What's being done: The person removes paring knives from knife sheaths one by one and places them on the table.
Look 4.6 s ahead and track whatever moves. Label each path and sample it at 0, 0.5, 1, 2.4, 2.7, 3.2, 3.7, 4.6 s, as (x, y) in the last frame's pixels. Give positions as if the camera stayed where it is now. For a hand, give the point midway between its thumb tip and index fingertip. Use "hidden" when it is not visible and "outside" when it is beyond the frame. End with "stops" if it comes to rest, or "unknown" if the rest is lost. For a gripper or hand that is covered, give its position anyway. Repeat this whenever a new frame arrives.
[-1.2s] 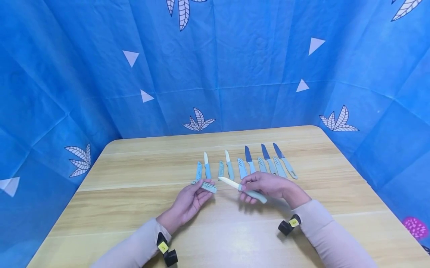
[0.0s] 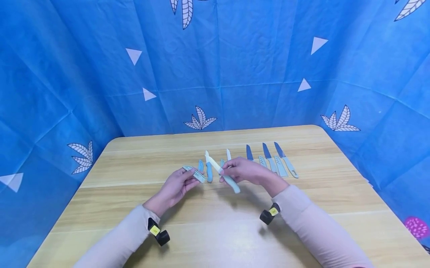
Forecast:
paring knife with white blade and mint handle: (222, 173) (214, 167) (206, 165) (196, 163) (196, 164) (194, 165) (192, 166) (189, 169)
mint green knife sheath: (196, 174) (191, 171) (186, 168) (179, 166) (178, 166) (178, 169) stops
left hand: (192, 171) (188, 169) (184, 166) (177, 164) (177, 165) (176, 167) (176, 167) (172, 170)
right hand: (218, 175) (209, 169) (201, 166) (192, 163) (191, 164) (190, 165) (187, 166) (185, 167)

